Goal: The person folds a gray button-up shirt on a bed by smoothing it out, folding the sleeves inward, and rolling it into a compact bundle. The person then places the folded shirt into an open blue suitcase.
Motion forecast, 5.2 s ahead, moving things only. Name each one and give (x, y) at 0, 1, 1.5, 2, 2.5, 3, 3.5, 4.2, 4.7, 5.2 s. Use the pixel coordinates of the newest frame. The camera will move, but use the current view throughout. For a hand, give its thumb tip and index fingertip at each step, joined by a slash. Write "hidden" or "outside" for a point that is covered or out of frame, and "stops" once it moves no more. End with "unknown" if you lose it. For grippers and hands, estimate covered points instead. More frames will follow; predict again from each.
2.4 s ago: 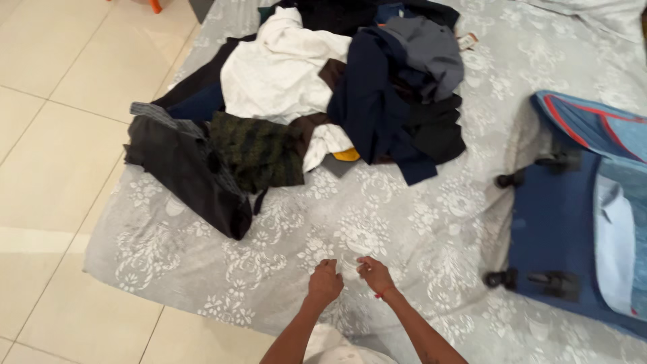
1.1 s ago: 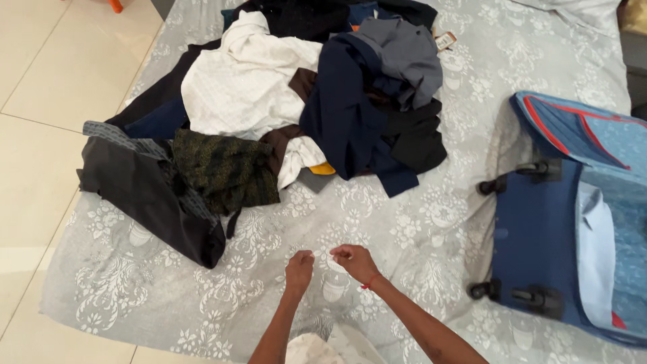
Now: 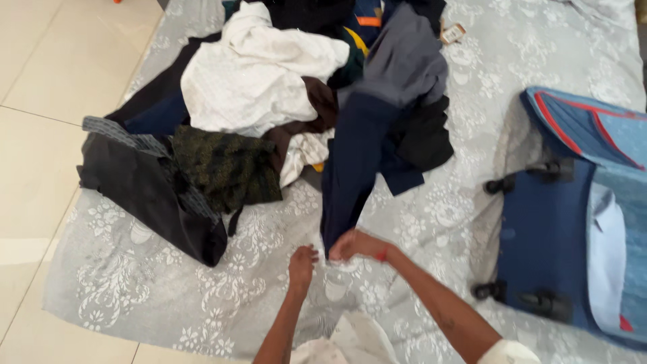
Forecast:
gray button-up shirt: (406, 61) (411, 136) (456, 148) (488, 196) (411, 266) (348, 286) (370, 280) (417, 310) (423, 321) (414, 311)
navy blue shirt: (356, 157) (366, 257) (322, 127) (322, 138) stops
left hand: (308, 246)/(314, 242) (331, 313)/(332, 303) (275, 81)/(277, 84) (325, 170)/(325, 170) (297, 265)/(305, 264) (248, 297)/(254, 293) (316, 342)/(310, 339) (312, 310)/(305, 311) (294, 317)/(285, 306) (284, 308)/(276, 298)
right hand: (340, 258)/(333, 256) (388, 206)/(386, 192) (478, 284)/(471, 288) (381, 286)/(392, 296) (355, 327)/(352, 323) (424, 354)/(428, 355) (389, 297)/(388, 287) (455, 323)/(453, 319) (400, 319)/(406, 323) (355, 330)/(349, 322)

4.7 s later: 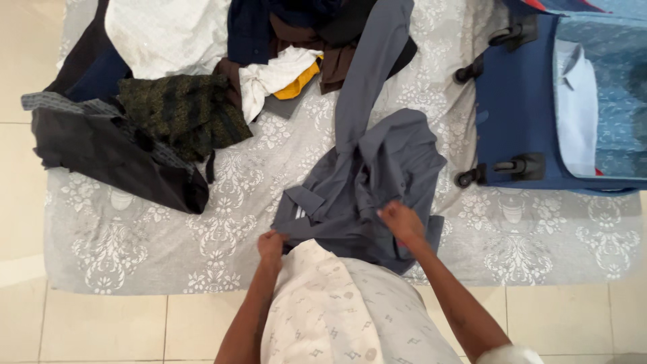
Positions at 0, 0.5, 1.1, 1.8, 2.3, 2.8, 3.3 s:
gray button-up shirt: (374, 187) (371, 183) (364, 182) (361, 182) (364, 181) (373, 177) (311, 142)
left hand: (286, 236)/(277, 230) (273, 230)/(263, 223) (275, 236)/(269, 227) (273, 236)/(269, 230) (279, 232)/(278, 225) (275, 234)/(275, 226) (181, 150)/(177, 141)
right hand: (380, 213)/(388, 215) (344, 234)/(337, 230) (379, 216)/(374, 210) (370, 220)/(364, 211) (334, 196)/(330, 186) (328, 181)/(324, 176) (382, 91)/(391, 77)

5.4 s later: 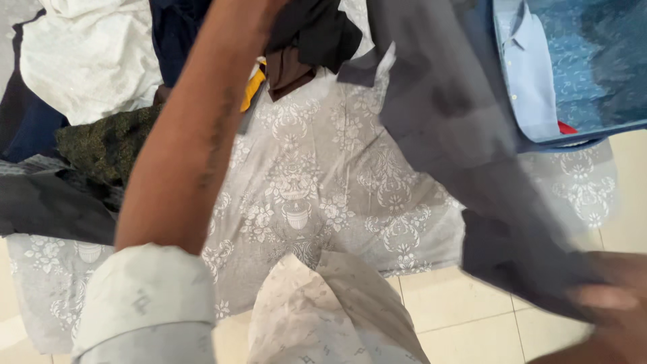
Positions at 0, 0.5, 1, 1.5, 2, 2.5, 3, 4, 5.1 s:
gray button-up shirt: (455, 121) (331, 149) (311, 168) (308, 167) (310, 172) (304, 177) (313, 176) (315, 154) (306, 157)
left hand: outside (220, 101)/(231, 88) (192, 148)/(188, 120) (249, 235)/(230, 229) (243, 261)/(238, 270) (219, 275)/(222, 273) (231, 277)/(225, 280) (265, 153)/(249, 136) (196, 146)/(197, 141)
right hand: (506, 262)/(505, 259) (291, 258)/(302, 258) (247, 290)/(236, 273) (405, 214)/(418, 215) (425, 207)/(431, 211) (430, 208)/(434, 214) (441, 216)/(447, 218) (388, 91)/(397, 73) (409, 77)/(407, 74)

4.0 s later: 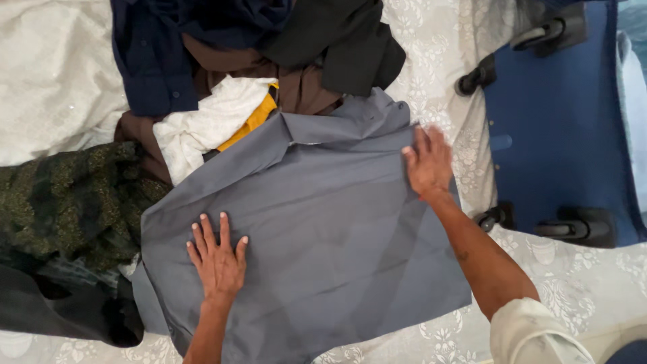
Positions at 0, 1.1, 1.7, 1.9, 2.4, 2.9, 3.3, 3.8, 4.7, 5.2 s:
gray button-up shirt: (313, 238) (304, 251) (309, 282) (309, 283) (313, 277) (313, 274) (314, 273) (316, 275) (296, 294) (297, 298)
left hand: (245, 238)/(222, 214) (142, 246)/(142, 238) (182, 310)/(179, 289) (191, 308)/(185, 291) (177, 287)/(174, 287) (179, 285)/(176, 280) (180, 283)/(175, 279) (179, 282)/(177, 277) (182, 295)/(180, 286) (188, 318)/(186, 300)
right hand: (406, 149)/(420, 127) (439, 143)/(438, 138) (431, 195)/(429, 181) (389, 172)/(386, 149) (428, 175)/(437, 174) (400, 205)/(406, 198) (441, 208)/(449, 222) (448, 205)/(460, 200) (419, 236)/(419, 227) (403, 320)/(398, 294)

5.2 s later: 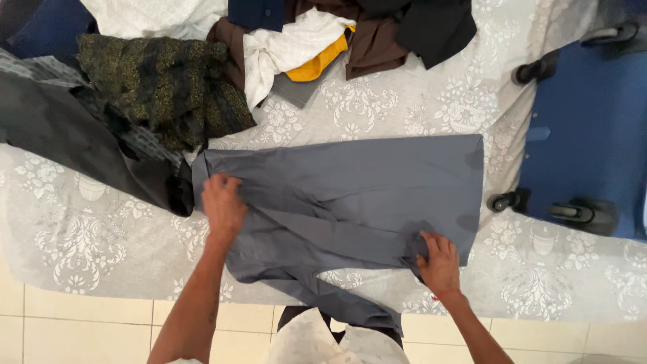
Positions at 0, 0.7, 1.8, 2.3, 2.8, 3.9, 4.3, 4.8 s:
left hand: (238, 200)/(240, 184) (245, 202)/(248, 197) (313, 188)/(310, 175) (308, 177)/(332, 177) (262, 184)/(261, 184) (234, 200)/(215, 192) (269, 207)/(257, 186) (283, 224)/(278, 198)
right hand: (421, 257)/(424, 233) (422, 274)/(431, 256) (485, 152)/(496, 150) (362, 171)/(366, 157) (319, 240)/(321, 225) (361, 225)/(358, 222) (363, 198)/(370, 201) (452, 209)/(441, 207)

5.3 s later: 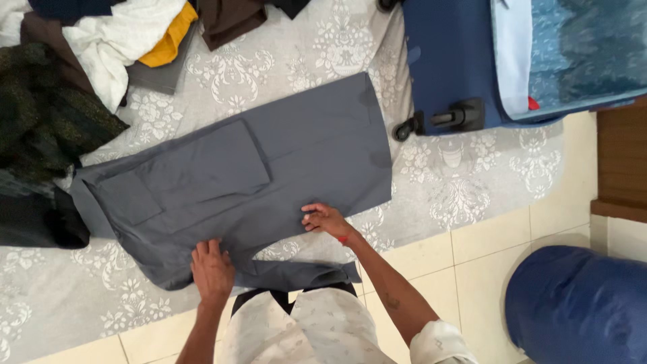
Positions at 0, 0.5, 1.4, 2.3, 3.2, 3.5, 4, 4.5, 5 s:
gray button-up shirt: (243, 187) (246, 181) (245, 175) (229, 170) (228, 162) (227, 161) (217, 164) (222, 156) (218, 154)
left hand: (226, 253)/(219, 239) (196, 286)/(190, 283) (148, 274)/(152, 274) (106, 249)/(97, 245) (124, 209)/(121, 195) (125, 210)/(121, 196) (118, 206)/(116, 197) (117, 203)/(100, 206) (141, 199)/(131, 196)
right hand: (316, 220)/(310, 208) (395, 193)/(395, 196) (367, 190)/(369, 195) (370, 140)/(369, 146) (312, 209)/(305, 207) (302, 277)/(303, 263) (300, 203)/(300, 195) (295, 107)/(293, 90) (314, 148)/(319, 145)

